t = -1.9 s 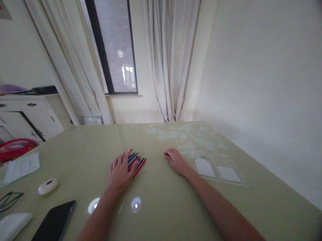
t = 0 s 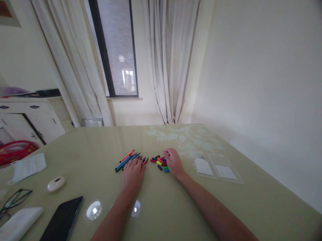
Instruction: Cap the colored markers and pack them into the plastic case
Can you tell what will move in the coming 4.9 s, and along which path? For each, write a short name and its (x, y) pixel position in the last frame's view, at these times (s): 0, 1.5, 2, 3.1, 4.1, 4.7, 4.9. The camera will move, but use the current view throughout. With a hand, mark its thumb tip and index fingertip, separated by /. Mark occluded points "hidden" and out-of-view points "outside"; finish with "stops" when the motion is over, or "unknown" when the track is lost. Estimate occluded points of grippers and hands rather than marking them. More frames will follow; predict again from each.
red marker: (145, 163) (149, 159) (168, 166) (171, 170) (173, 189) stops
black marker: (140, 166) (140, 166) (140, 166) (140, 166) (142, 165) (152, 166) (154, 166)
red marker cap: hidden (160, 180) (181, 165) (179, 170) hidden hidden hidden
left hand: (143, 164)/(142, 166) (149, 162)/(148, 158) (159, 170)/(159, 167) (162, 175)/(162, 172) (139, 168)/(139, 169) (153, 168)/(152, 167) (154, 166)/(155, 166)
right hand: (164, 152)/(162, 154) (162, 183)/(160, 182) (181, 167)/(181, 164) (179, 172)/(178, 170) (185, 190)/(183, 188) (162, 154)/(159, 154) (159, 157)/(157, 159)

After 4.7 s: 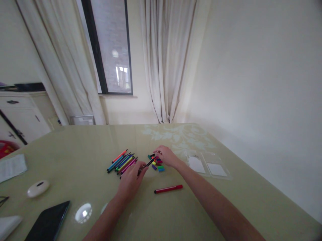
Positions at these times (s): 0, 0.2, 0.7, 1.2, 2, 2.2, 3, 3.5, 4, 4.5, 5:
black marker: (146, 165) (148, 165) (150, 162) (159, 164) (161, 166) (163, 166) (167, 173) (168, 180) (169, 186) stops
pink marker: (129, 166) (129, 166) (129, 166) (129, 166) (129, 166) (129, 166) (129, 166) (131, 168) (141, 166) (150, 161) (148, 158)
black marker cap: (153, 155) (152, 156) (166, 156) (177, 160) (176, 163) (174, 165) hidden hidden hidden hidden hidden
left hand: (147, 167)/(146, 167) (148, 166)/(149, 166) (147, 164)/(146, 164) (152, 169)/(150, 165) (154, 171)/(153, 165) (155, 172)/(155, 167) (160, 177)/(161, 173) (131, 167)/(129, 167) (141, 167)/(140, 169) (144, 163)/(145, 162) (143, 162)/(143, 158)
right hand: (156, 153)/(153, 154) (153, 156)/(151, 158) (164, 158)/(163, 153) (178, 161)/(178, 160) (177, 165)/(177, 162) (176, 167)/(175, 164) (173, 173)/(173, 172) (176, 177)/(175, 177) (161, 163)/(157, 162) (156, 163)/(156, 163) (158, 162)/(158, 163)

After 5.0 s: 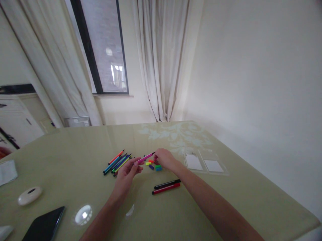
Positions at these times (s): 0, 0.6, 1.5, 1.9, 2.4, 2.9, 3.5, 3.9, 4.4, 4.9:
pink marker: (145, 158) (149, 161) (156, 167) (159, 169) (159, 170) (160, 171) (161, 182) stops
magenta marker: (129, 163) (129, 163) (129, 163) (129, 163) (129, 163) (129, 163) (129, 163) (132, 159) (150, 163) (155, 165)
pink marker cap: (156, 160) (173, 160) (171, 164) (171, 167) (171, 169) (171, 170) hidden hidden hidden hidden
magenta marker cap: hidden (162, 162) (162, 162) (162, 162) (162, 162) (162, 162) (162, 162) (162, 162) (171, 162) (170, 162)
left hand: (140, 162)/(140, 158) (143, 165)/(143, 162) (149, 168)/(150, 166) (153, 172)/(153, 169) (153, 173)/(154, 171) (154, 174)/(156, 172) (125, 168)/(125, 169) (130, 163)/(130, 166) (145, 164)/(145, 163) (151, 169)/(150, 167)
right hand: (156, 161)/(156, 162) (174, 160)/(171, 160) (172, 165)/(169, 165) (171, 167)/(168, 167) (171, 168)/(168, 169) (170, 170)/(166, 171) (168, 179)/(166, 180) (164, 163)/(161, 162) (172, 162)/(172, 163) (172, 163)/(170, 163)

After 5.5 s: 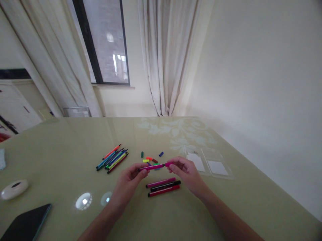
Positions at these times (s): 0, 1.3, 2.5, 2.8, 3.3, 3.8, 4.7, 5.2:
magenta marker: (153, 167) (159, 171) (157, 180) stops
brown marker: (118, 163) (118, 163) (138, 159) (147, 160) (154, 164) (156, 167) (158, 170) (158, 176)
brown marker cap: (155, 161) (155, 161) (169, 159) (173, 160) (171, 162) (170, 164) (170, 167) hidden
left hand: (149, 170)/(149, 166) (140, 165)/(141, 166) (137, 161)/(136, 157) (141, 165)/(140, 160) (145, 168)/(144, 164) (148, 170)/(148, 166) (144, 167)/(145, 164) (118, 162)/(118, 163)
right hand: (170, 165)/(167, 164) (170, 166)/(169, 168) (167, 160)/(167, 160) (173, 161)/(170, 160) (172, 164)/(169, 162) (171, 166)/(168, 164) (169, 169)/(166, 168) (170, 171)/(167, 171)

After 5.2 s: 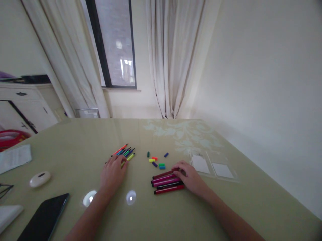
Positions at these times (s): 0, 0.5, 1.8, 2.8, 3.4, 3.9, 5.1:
neon yellow marker: (129, 159) (136, 157) (157, 167) (167, 171) (167, 179) (163, 181) (163, 181)
dark blue marker: (129, 154) (129, 154) (129, 154) (129, 154) (127, 155) (135, 155) (151, 158)
neon yellow marker cap: (151, 160) (151, 160) (177, 162) (175, 168) (177, 175) hidden hidden
dark purple marker cap: (154, 164) (154, 164) (154, 164) (154, 164) (154, 164) (154, 164) (176, 163)
left hand: (126, 161)/(125, 161) (133, 160)/(133, 161) (155, 169)/(154, 166) (158, 172)/(159, 171) (122, 160)/(121, 157) (131, 158)/(132, 158) (144, 162)/(143, 158)
right hand: (175, 171)/(172, 172) (155, 163)/(153, 159) (179, 163)/(175, 162) (175, 170)/(171, 169) (173, 178)/(173, 176) (160, 166)/(160, 165) (173, 166)/(172, 163)

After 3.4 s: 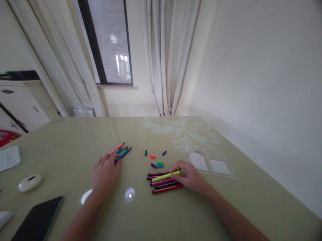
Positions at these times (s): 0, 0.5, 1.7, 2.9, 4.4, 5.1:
dark blue marker: (123, 155) (132, 154) (148, 158) (155, 163) (154, 161) (160, 165)
dark purple marker cap: (153, 165) (153, 165) (174, 162) (173, 160) hidden (169, 160)
dark blue marker cap: (164, 153) (164, 153) (164, 153) (164, 153) (170, 160) (171, 165)
left hand: (118, 159)/(117, 156) (128, 157)/(129, 157) (141, 161)/(140, 157) (146, 165)/(146, 162) (146, 164)/(146, 160) (151, 168)/(150, 164)
right hand: (171, 176)/(172, 174) (158, 164)/(158, 163) (171, 165)/(170, 161) (173, 162)/(171, 160) (174, 161)/(171, 158) (172, 165)/(168, 164)

